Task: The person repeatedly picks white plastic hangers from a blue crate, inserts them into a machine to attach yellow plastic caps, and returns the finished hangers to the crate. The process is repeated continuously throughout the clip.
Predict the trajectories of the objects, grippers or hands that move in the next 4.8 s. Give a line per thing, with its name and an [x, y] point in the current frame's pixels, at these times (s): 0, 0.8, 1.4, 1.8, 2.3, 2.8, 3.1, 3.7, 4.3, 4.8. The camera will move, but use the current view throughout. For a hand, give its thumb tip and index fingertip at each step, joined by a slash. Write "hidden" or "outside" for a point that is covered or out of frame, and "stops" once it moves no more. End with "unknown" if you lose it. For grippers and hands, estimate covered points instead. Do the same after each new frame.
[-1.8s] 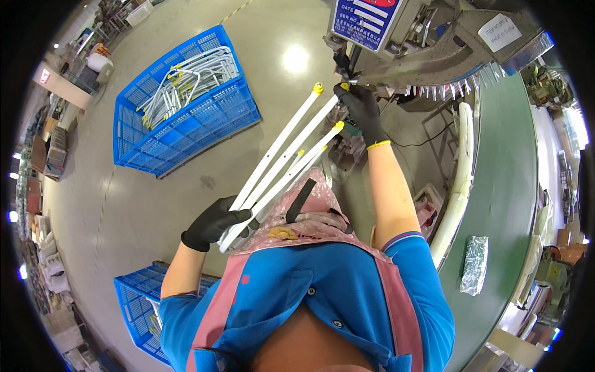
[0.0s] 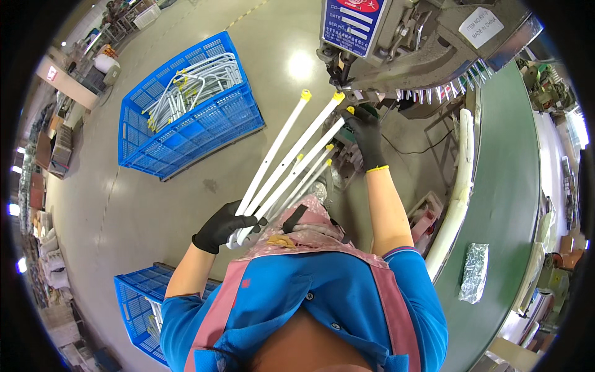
bunch of white U-shaped hanger tubes with yellow caps: [277, 174] [270, 177] [268, 174] [267, 173] [267, 173] [211, 164] [219, 133] [269, 158] [306, 161] [309, 173]
left hand: [255, 222]/[261, 212] [252, 219]/[257, 209] [241, 217]/[248, 206] [245, 215]/[251, 208] [245, 217]/[251, 207] [211, 174]/[216, 153] [191, 129]/[210, 94] [180, 150]/[204, 135] [243, 154]/[251, 141] [265, 191]/[284, 186]
right hand: [345, 114]/[345, 110] [338, 104]/[340, 100] [334, 103]/[338, 100] [330, 109]/[337, 108] [335, 141]/[336, 147] [314, 184]/[313, 184] [300, 197]/[275, 209] [383, 170]/[366, 147] [266, 153]/[253, 151] [239, 191]/[236, 188]

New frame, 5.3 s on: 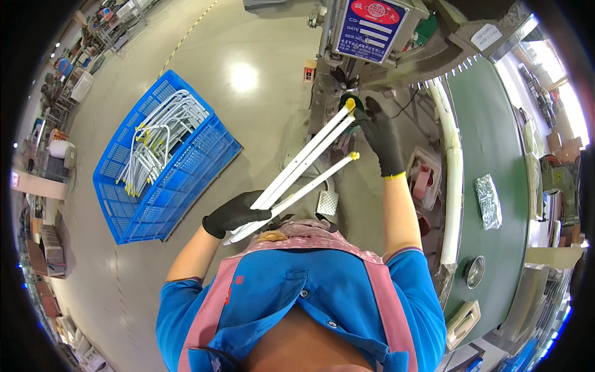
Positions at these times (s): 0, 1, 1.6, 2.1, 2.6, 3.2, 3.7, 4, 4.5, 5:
bunch of white U-shaped hanger tubes with yellow caps: [297, 173] [295, 175] [299, 179] [299, 184] [300, 182] [294, 183] [301, 187] [304, 185] [306, 184] [312, 186]
left hand: [271, 217]/[278, 199] [270, 224]/[275, 212] [268, 224]/[274, 212] [265, 227]/[273, 217] [261, 223]/[272, 216] [261, 222]/[270, 214] [276, 231]/[280, 221] [282, 231]/[283, 219] [288, 233]/[289, 222] [301, 236]/[299, 225]
right hand: [357, 115]/[358, 102] [333, 101]/[338, 98] [333, 101]/[337, 97] [328, 103]/[326, 105] [329, 107]/[327, 111] [347, 130]/[347, 125] [342, 122]/[345, 127] [342, 119]/[342, 114] [342, 118]/[342, 118] [343, 110]/[342, 106]

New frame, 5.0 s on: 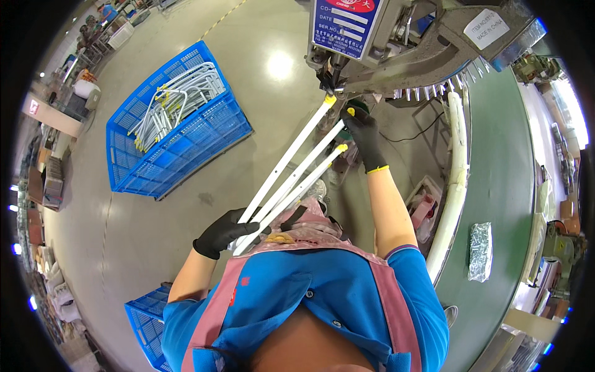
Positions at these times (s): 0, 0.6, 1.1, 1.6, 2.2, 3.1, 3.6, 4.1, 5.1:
bunch of white U-shaped hanger tubes with yellow caps: [286, 180] [273, 180] [272, 182] [274, 184] [258, 179] [256, 181] [255, 180] [254, 180] [174, 215]
left hand: [259, 226]/[264, 216] [252, 222]/[256, 218] [250, 230]/[255, 224] [251, 233]/[256, 225] [239, 233]/[241, 219] [240, 224]/[243, 213] [239, 232]/[239, 217] [238, 229]/[241, 216] [184, 233]/[184, 213]
right hand: [342, 113]/[343, 109] [323, 102]/[325, 98] [324, 112]/[323, 110] [334, 133]/[334, 129] [332, 110]/[336, 102] [316, 96]/[321, 86] [314, 106]/[318, 112] [339, 146]/[339, 144] [291, 180]/[290, 187]

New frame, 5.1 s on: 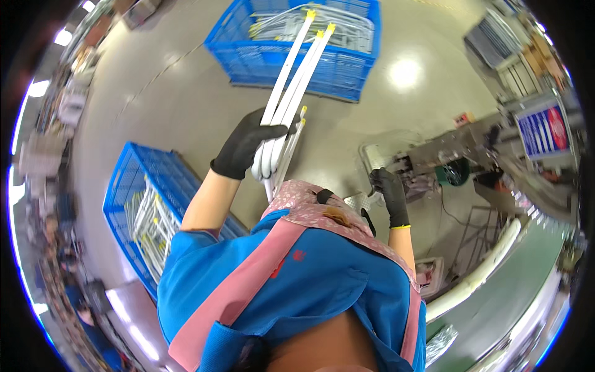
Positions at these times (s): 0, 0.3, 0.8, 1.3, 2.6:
bunch of white U-shaped hanger tubes with yellow caps: [286, 107] [179, 131] [135, 279] [153, 287] [194, 203]
left hand: [285, 131]/[293, 115] [173, 135]/[184, 109] [92, 298]/[93, 271] [135, 324]/[132, 306] [200, 223]/[200, 226]
right hand: [380, 170]/[371, 174] [270, 151]/[263, 149] [183, 250]/[180, 241] [165, 270]/[163, 260] [303, 151]/[307, 153]

